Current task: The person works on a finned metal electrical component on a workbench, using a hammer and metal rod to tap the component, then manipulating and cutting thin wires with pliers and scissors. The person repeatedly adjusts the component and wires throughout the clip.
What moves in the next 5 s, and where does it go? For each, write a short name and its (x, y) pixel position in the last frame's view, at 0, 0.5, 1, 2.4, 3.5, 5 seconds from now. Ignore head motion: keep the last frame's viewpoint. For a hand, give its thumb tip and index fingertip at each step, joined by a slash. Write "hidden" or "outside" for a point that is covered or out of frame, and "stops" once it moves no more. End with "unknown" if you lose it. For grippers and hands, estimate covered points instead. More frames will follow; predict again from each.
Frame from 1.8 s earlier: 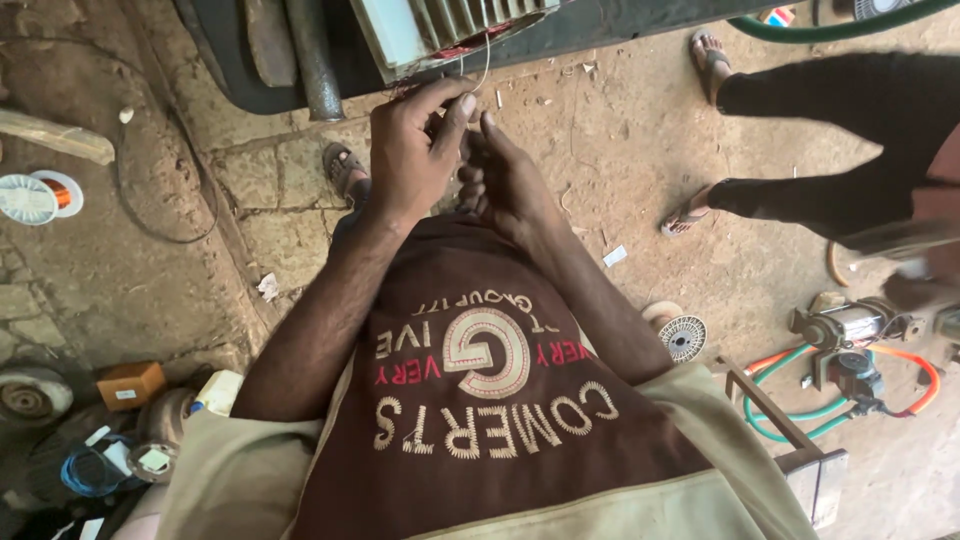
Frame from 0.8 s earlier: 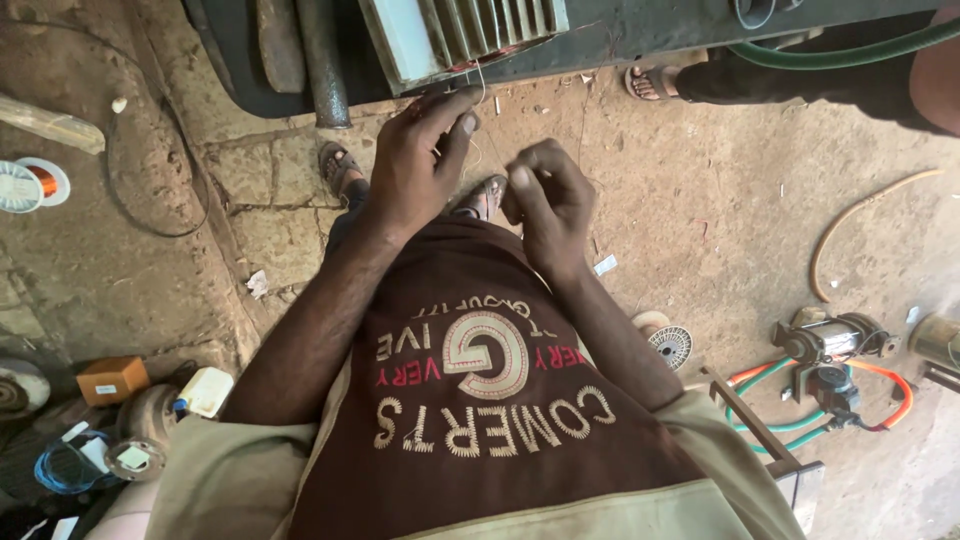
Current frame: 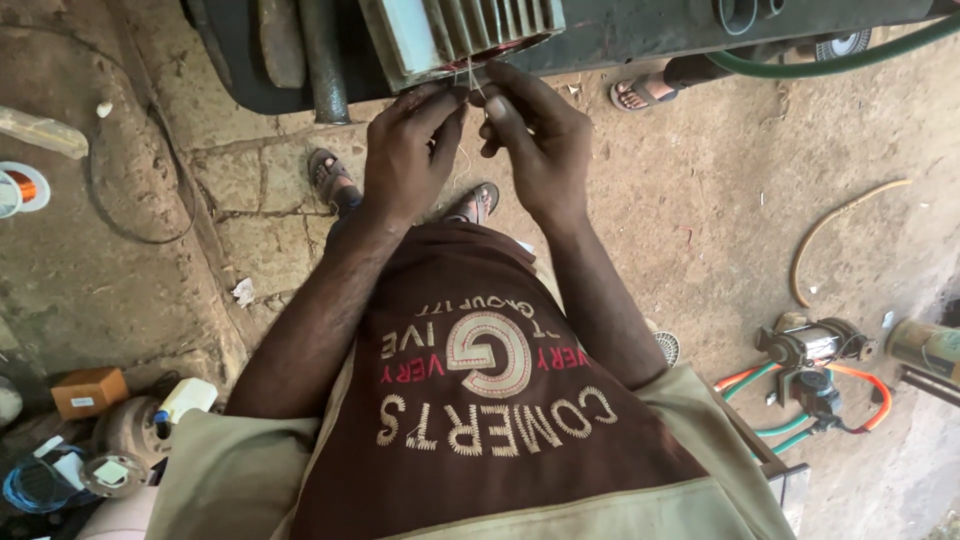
right hand: (492, 101)/(493, 64) (529, 129)/(531, 102) (523, 97)/(516, 103) (502, 100)/(503, 107) (479, 65)/(483, 98) (491, 124)/(481, 56)

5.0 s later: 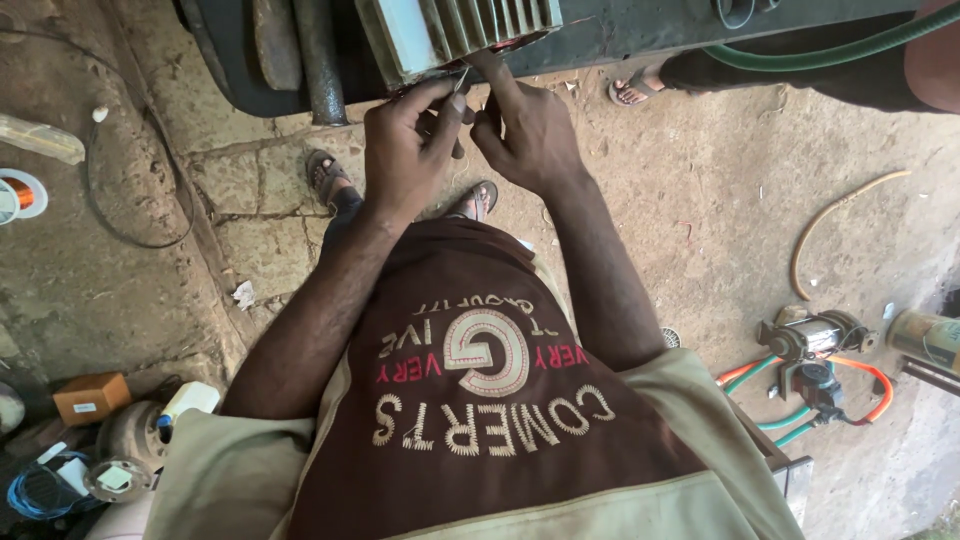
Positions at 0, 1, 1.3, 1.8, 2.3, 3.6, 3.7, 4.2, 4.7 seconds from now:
thin white binding thread: (462, 78) (457, 70) (465, 62) (466, 65) (472, 59) (472, 71) (470, 69) hidden hidden
left hand: (462, 103)/(464, 87) (459, 87)/(452, 72) (464, 90)/(453, 65) (461, 92)/(455, 72) (462, 99)/(455, 68) (456, 102)/(464, 45) (451, 106)/(461, 50) (469, 107)/(479, 69) (446, 115)/(444, 56)
right hand: (488, 117)/(478, 48) (489, 109)/(484, 36) (494, 105)/(492, 27) (502, 106)/(498, 37) (485, 69)/(488, 69) (480, 73)/(485, 70) (480, 71)/(483, 67) (501, 77)/(502, 47) (491, 83)/(488, 52)

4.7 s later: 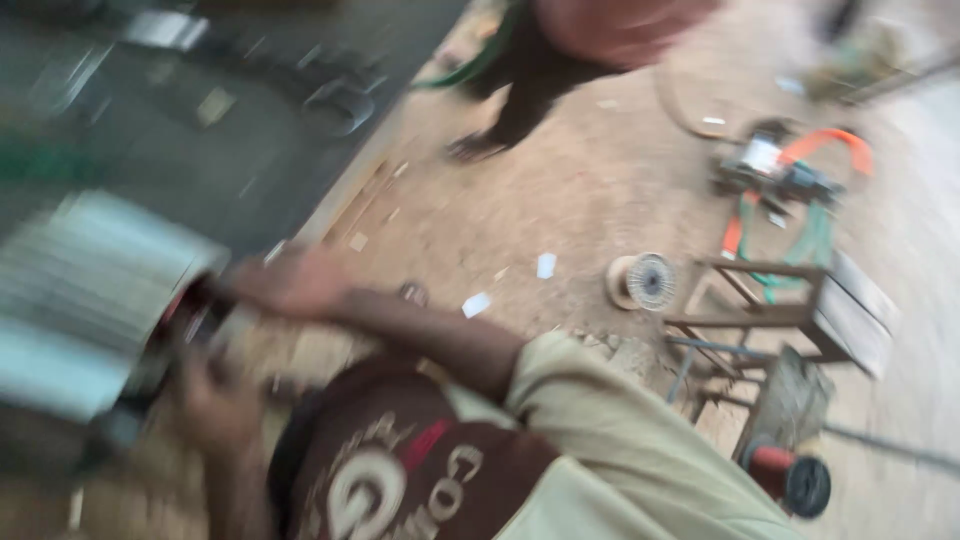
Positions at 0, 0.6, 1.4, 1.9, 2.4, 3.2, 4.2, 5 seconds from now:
thin white binding thread: hidden (171, 303) (166, 318) (193, 291) (196, 289) (206, 292) (222, 289) (204, 289)
left hand: (216, 344)/(174, 313) (212, 314)/(164, 324) (173, 336)/(158, 340) (207, 316)/(207, 306) (208, 318)/(205, 310) (215, 308)/(198, 306) (275, 329)/(267, 327) (232, 307)/(207, 290)
right hand: (249, 285)/(226, 269) (229, 270)/(220, 260) (227, 293)/(219, 284) (217, 288)/(208, 285) (217, 291)/(222, 297) (228, 289)/(229, 294) (193, 267)/(199, 281) (244, 296)/(238, 296)

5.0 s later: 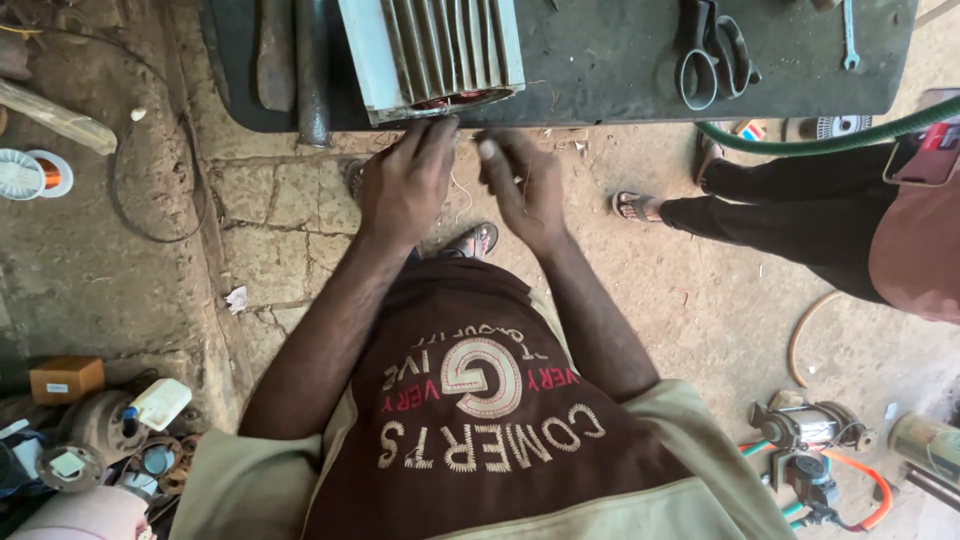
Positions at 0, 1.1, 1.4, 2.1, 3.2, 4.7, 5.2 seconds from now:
metal-handled hammer: (312, 71) (312, 71) (312, 71) (312, 71) (312, 71) (312, 71) (433, 75)
flat wooden stick: (276, 57) (276, 57) (276, 57) (276, 57) (276, 57) hidden (247, 33)
thin white binding thread: (444, 111) (447, 121) (449, 120) (449, 111) (459, 122) (483, 74) (483, 74)
left hand: (451, 144)/(450, 115) (428, 154)/(430, 142) (395, 164)/(383, 169) (452, 123)/(434, 94) (457, 139)/(473, 145) (307, 39)/(287, 34) (276, 114)/(297, 66)
right hand: (484, 148)/(476, 142) (500, 123)/(494, 110) (505, 118)/(514, 119) (457, 148)/(471, 123) (621, 157)/(604, 123) (394, 198)/(405, 145) (425, 194)/(426, 131)

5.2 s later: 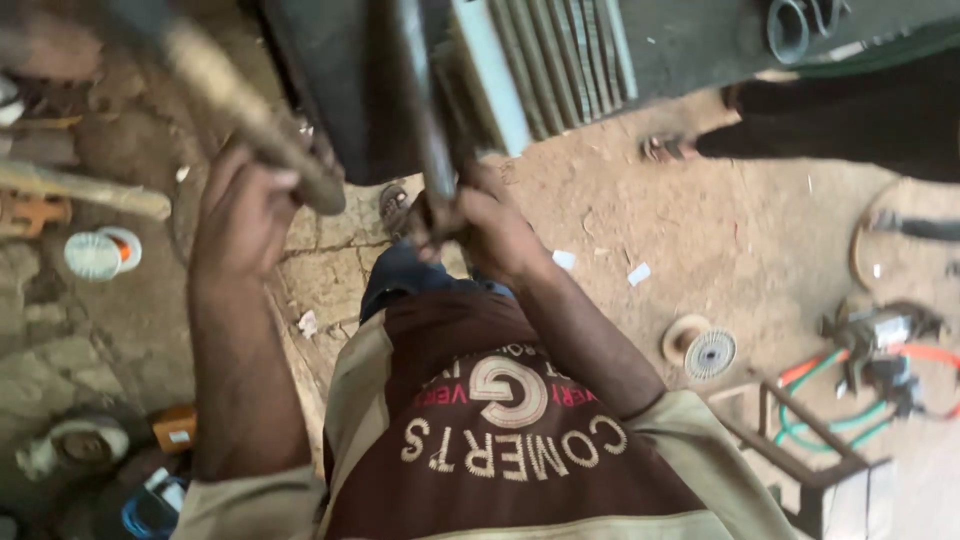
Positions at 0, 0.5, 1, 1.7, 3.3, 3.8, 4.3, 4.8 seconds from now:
finned metal motor housing: (543, 67) (543, 67) (543, 67) (543, 67) (543, 67) (460, 40) (445, 44) (440, 45)
metal-handled hammer: (425, 105) (614, 214) (547, 208) (492, 122) hidden hidden hidden hidden
flat wooden stick: (240, 108) (429, 218) (400, 119) (419, 122) (274, 79) outside stops
left hand: (284, 174)/(294, 120) (405, 251)/(423, 267) (404, 137)/(437, 156) (409, 143)/(438, 159) (378, 108)/(290, 48) (429, 102)/(347, 2) (431, 118)/(397, 24) (429, 117)/(387, 8)
right hand: (439, 221)/(431, 151) (546, 299)/(556, 289) (533, 261)/(549, 265) (525, 180)/(537, 172) unknown

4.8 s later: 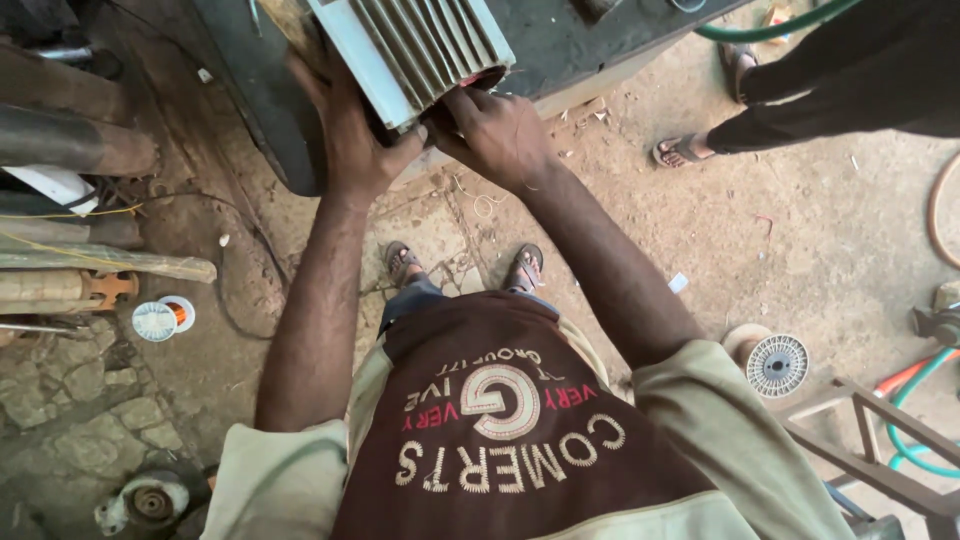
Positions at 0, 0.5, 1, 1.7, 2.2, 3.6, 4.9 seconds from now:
finned metal motor housing: (413, 52) (434, 69) (433, 66) (428, 74) (420, 67) (429, 59) (425, 73)
left hand: (418, 126)/(362, 31) (421, 119)/(365, 24) (421, 112)/(362, 31) (429, 95)/(370, 45) (419, 91)/(358, 41) (420, 90)/(357, 38) (428, 92)/(366, 39)
right hand: (429, 129)/(448, 95) (433, 127)/(456, 89) (440, 119)/(461, 89) (506, 61)/(515, 28) (455, 77)/(426, 58) (451, 62)/outside (462, 59)/(482, 35)

